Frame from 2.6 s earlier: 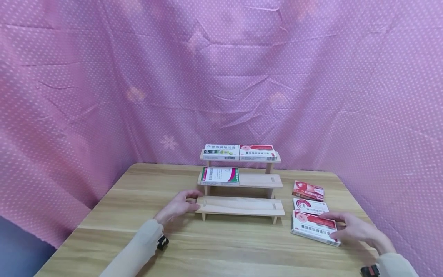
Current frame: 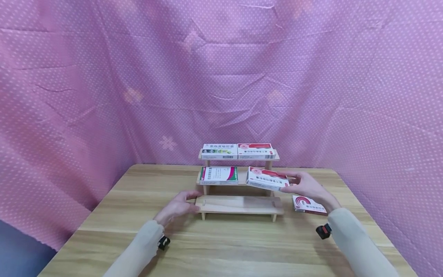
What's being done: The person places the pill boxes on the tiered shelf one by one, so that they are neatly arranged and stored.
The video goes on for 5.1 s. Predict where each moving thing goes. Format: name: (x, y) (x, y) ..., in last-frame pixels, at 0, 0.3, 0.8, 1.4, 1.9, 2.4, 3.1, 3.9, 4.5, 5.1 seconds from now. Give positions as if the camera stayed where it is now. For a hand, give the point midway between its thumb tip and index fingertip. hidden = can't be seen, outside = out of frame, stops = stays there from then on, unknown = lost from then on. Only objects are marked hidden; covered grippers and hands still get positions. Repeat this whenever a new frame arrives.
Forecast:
large white pill box with red graphic: (267, 179) (263, 177) (260, 176) stops
right hand: (276, 181) (271, 179) (268, 177) (266, 176) (273, 176) (285, 184) (308, 199) (317, 204) (316, 208) (315, 211)

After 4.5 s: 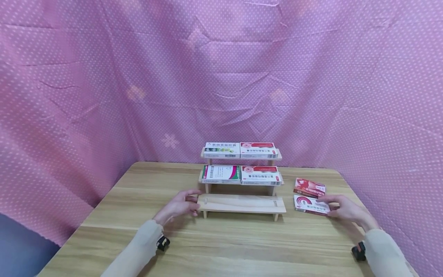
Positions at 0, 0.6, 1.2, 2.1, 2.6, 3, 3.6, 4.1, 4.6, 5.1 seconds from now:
white pill box with maroon arcs: (312, 205) (310, 208) (307, 209) (292, 204) (273, 205) (261, 205) (244, 204) (230, 204) (221, 201) (220, 200)
right hand: (318, 208) (316, 211) (314, 213) (303, 204) (285, 206) (272, 206) (253, 206) (239, 205) (229, 202) (227, 202)

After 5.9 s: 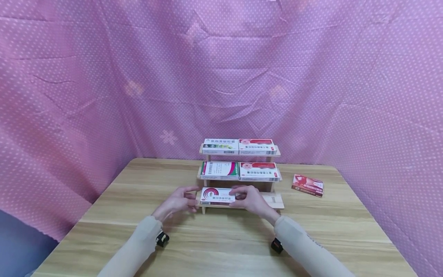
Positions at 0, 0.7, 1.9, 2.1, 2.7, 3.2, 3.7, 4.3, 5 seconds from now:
right hand: (226, 199) (231, 198) (270, 194) (274, 191) (291, 187) (295, 183) (302, 178) (308, 181) (307, 190)

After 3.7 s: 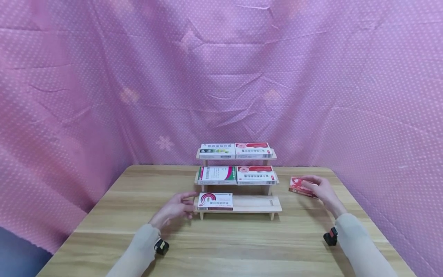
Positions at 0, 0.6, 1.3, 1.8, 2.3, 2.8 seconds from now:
small red pill box: (303, 186) (305, 188) (303, 188) (303, 188) (302, 194) (287, 201)
right hand: (298, 180) (305, 183) (304, 192) (304, 194) (307, 198) (295, 201)

